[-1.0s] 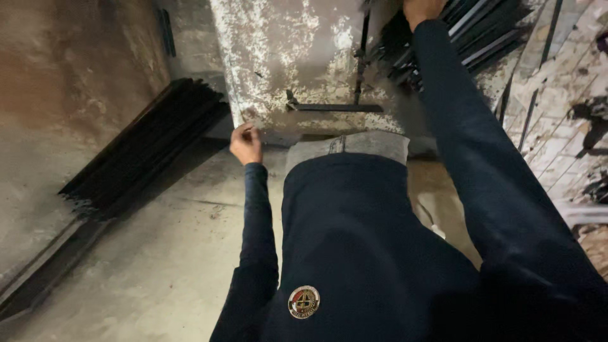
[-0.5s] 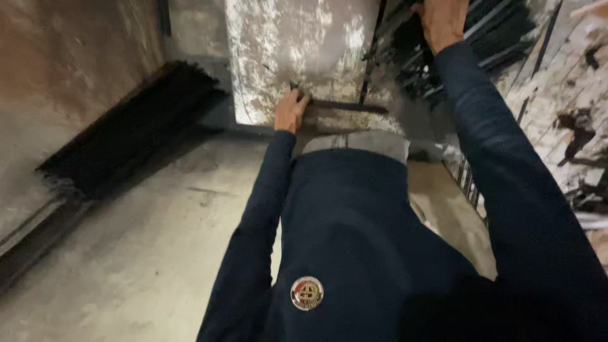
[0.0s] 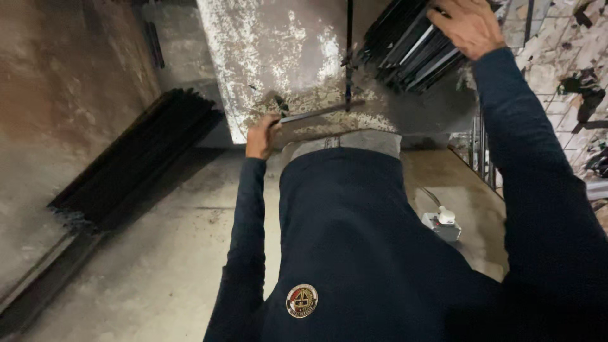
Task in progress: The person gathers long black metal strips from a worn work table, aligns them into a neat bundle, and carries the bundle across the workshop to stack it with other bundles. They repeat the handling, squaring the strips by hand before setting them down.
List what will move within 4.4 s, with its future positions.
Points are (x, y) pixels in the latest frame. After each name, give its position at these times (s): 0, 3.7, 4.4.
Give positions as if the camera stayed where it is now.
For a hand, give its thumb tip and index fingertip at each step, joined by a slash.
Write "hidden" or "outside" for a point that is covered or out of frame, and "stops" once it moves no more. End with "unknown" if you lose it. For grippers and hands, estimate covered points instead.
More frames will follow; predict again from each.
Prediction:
left hand: (283, 122)/(281, 113) (263, 146)/(258, 140) (370, 89)/(372, 65)
right hand: (440, 12)/(429, 6) (388, 6)/(378, 3) (483, 21)/outside

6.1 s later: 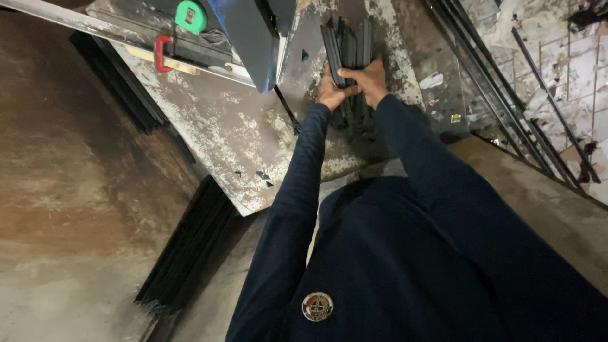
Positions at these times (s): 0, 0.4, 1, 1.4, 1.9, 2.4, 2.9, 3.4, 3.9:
bundle of short black strips: (350, 68) (349, 69) (350, 58) (348, 75) (332, 67) (340, 71) (339, 69) (344, 80) (342, 65)
left hand: (370, 83)/(341, 47) (370, 89)/(354, 56) (355, 74)/(321, 42) (351, 87)/(334, 53) (341, 76)/(316, 43) (344, 84)/(324, 46) (349, 81)/(321, 46) (352, 93)/(325, 52) (353, 84)/(336, 58)
right hand: (335, 67)/(354, 52) (333, 67)/(354, 62) (341, 84)/(364, 35) (340, 99)/(345, 52) (329, 96)/(322, 46) (336, 91)/(332, 49) (333, 85)/(332, 44) (334, 105)/(340, 52) (329, 79)/(335, 58)

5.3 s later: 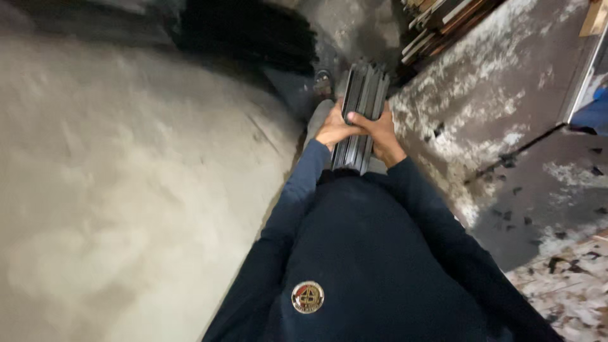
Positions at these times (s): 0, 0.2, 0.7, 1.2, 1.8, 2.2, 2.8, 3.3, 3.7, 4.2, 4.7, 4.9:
bundle of short black strips: (361, 116) (346, 72) (319, 4) outside outside outside outside outside outside outside stops
left hand: (367, 129)/(360, 100) (347, 89)/(346, 63) (319, 4)/(327, 7) outside outside/(360, 2) outside outside outside outside outside outside outside
right hand: (352, 115)/(367, 97) (331, 73)/(356, 51) (305, 1)/outside outside outside outside outside outside outside outside outside outside

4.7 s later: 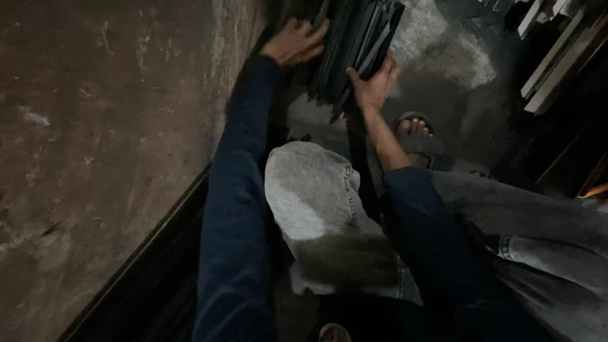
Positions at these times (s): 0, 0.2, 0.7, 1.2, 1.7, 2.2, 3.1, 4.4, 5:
bundle of short black strips: (353, 52) (346, 48) (299, 49) (314, 36) stops
left hand: (306, 37)/(331, 21) (311, 29)/(299, 3) (278, 48)/(265, 15) (278, 13)/outside (317, 204)/(309, 182) outside unknown
right hand: (339, 49)/(398, 14) (337, 37)/(395, 10) (285, 27)/(307, 18) (324, 18)/(337, 10) (329, 160)/(345, 144) outside outside outside outside

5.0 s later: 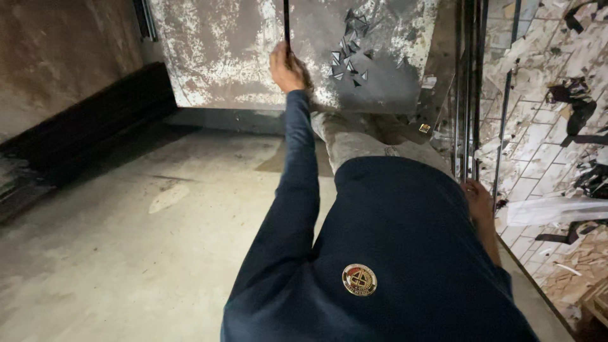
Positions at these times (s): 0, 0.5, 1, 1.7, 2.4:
small triangular black offcuts: (349, 51) (349, 51) (363, 7) hidden hidden
left hand: (289, 45)/(284, 32) (290, 47)/(286, 35) (451, 66)/(435, 29) unknown
right hand: (462, 183)/(464, 170) (460, 178)/(463, 169) (466, 192)/(470, 181) (456, 218)/(457, 207) (440, 187)/(449, 175)

